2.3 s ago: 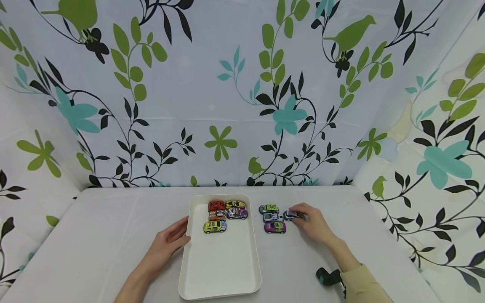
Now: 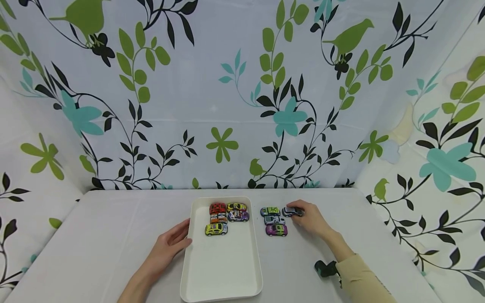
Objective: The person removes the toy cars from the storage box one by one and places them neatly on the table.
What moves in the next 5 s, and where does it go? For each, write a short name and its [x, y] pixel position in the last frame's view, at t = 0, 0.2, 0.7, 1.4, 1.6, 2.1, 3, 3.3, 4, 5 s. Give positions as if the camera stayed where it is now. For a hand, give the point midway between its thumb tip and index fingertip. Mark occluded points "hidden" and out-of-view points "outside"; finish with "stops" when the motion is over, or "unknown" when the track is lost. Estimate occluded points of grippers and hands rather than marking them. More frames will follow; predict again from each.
right hand: [285, 210] [285, 211] [285, 210] [281, 208] [276, 206] [265, 207] [240, 214] [235, 215] [232, 214] [230, 218]

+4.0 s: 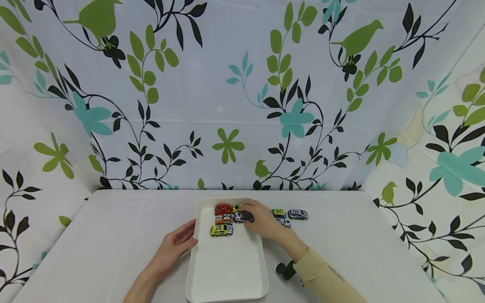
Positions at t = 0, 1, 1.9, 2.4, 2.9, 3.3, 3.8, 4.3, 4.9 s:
purple and white toy car: [243, 217] [243, 219] [246, 215] [257, 217] [269, 218] [283, 219] [297, 219] [303, 222] [303, 223]
right hand: [237, 215] [236, 219] [240, 214] [250, 215] [261, 218] [276, 219] [289, 218] [296, 221] [295, 223]

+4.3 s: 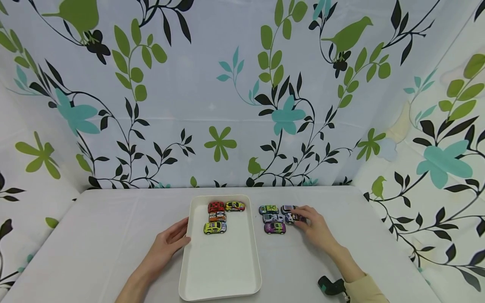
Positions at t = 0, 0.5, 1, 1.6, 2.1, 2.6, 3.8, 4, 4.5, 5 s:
right hand: [288, 217] [288, 219] [291, 219] [291, 218] [291, 218] [290, 216] [256, 209] [248, 208] [237, 209] [230, 207]

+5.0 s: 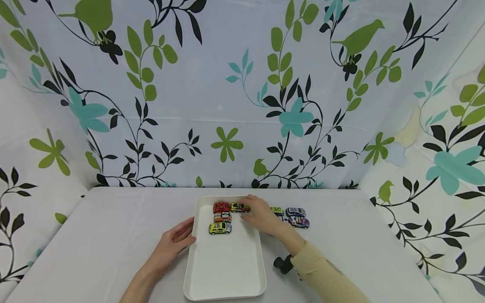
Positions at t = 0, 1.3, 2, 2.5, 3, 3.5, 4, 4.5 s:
yellow and black toy car: [239, 207] [241, 210] [242, 210] [245, 208] [254, 215] [260, 218] [267, 220] [275, 223]
right hand: [235, 208] [234, 209] [235, 209] [238, 208] [247, 214] [254, 216] [261, 218] [268, 222]

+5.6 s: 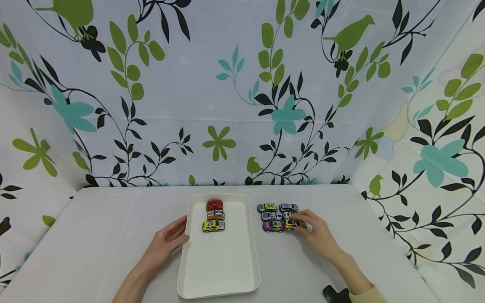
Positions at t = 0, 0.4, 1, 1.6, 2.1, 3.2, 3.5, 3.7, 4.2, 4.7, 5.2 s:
right hand: [288, 223] [289, 227] [289, 227] [288, 228] [287, 227] [245, 224] [234, 223] [222, 222] [206, 223] [210, 226] [212, 227]

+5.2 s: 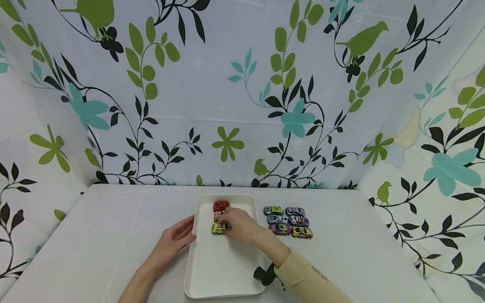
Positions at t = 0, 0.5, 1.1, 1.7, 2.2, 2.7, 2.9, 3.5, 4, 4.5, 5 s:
lime yellow toy car with blue rear: [222, 228] [222, 228] [229, 230] [242, 224] [255, 221] [267, 222] [274, 220] [295, 215] [309, 211] [315, 211] [315, 213]
right hand: [219, 227] [219, 228] [226, 230] [238, 224] [252, 220] [263, 220] [271, 219] [290, 214] [305, 210] [312, 209] [312, 211]

